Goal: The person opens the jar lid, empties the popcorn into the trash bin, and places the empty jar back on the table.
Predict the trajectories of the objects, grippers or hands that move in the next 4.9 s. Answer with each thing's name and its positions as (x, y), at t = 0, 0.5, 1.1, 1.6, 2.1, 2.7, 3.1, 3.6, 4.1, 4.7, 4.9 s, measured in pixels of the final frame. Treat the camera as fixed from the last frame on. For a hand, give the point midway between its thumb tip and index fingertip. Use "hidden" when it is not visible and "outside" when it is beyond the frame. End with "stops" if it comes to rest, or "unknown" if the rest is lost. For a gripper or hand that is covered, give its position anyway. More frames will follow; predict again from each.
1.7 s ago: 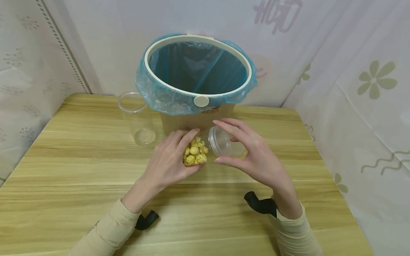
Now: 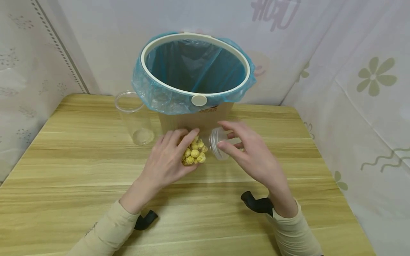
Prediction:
clear round jar lid: (218, 143) (219, 143) (222, 150) (226, 148) (235, 139) (243, 133) (248, 135) (254, 140) (257, 144) (256, 147) (257, 148)
left hand: (193, 148) (194, 149) (197, 155) (197, 156) (196, 153) stops
right hand: (213, 134) (209, 144) (211, 156) (216, 154) (225, 140) (234, 133) (239, 135) (245, 139) (250, 143) (250, 148) (250, 149)

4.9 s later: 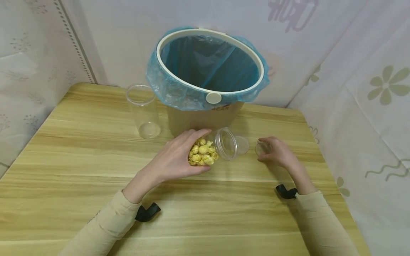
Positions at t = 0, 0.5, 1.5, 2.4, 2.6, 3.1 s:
clear plastic jar: (209, 148) (209, 148) (201, 143) (190, 117) (183, 105) (163, 81)
left hand: (205, 150) (204, 150) (196, 147) (183, 121) (175, 110) (155, 87)
right hand: (255, 149) (255, 140) (269, 98) (264, 60) (259, 58) (246, 61)

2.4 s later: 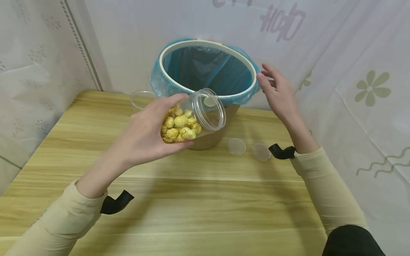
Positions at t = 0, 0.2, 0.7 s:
clear plastic jar: (190, 118) (183, 107) (166, 87)
left hand: (183, 121) (177, 112) (159, 92)
right hand: (256, 67) (252, 65) (240, 68)

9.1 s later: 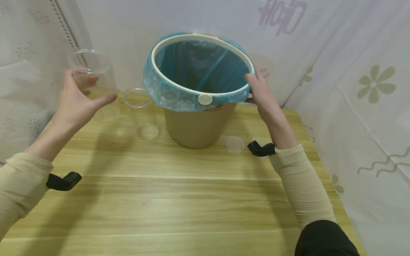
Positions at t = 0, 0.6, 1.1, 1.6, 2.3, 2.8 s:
clear plastic jar: (97, 85) (106, 104) (111, 109) (114, 112) stops
left hand: (92, 80) (100, 96) (105, 104) (108, 108) (105, 105) (83, 99)
right hand: (241, 67) (240, 66) (241, 70) (246, 79) (250, 91) (247, 105)

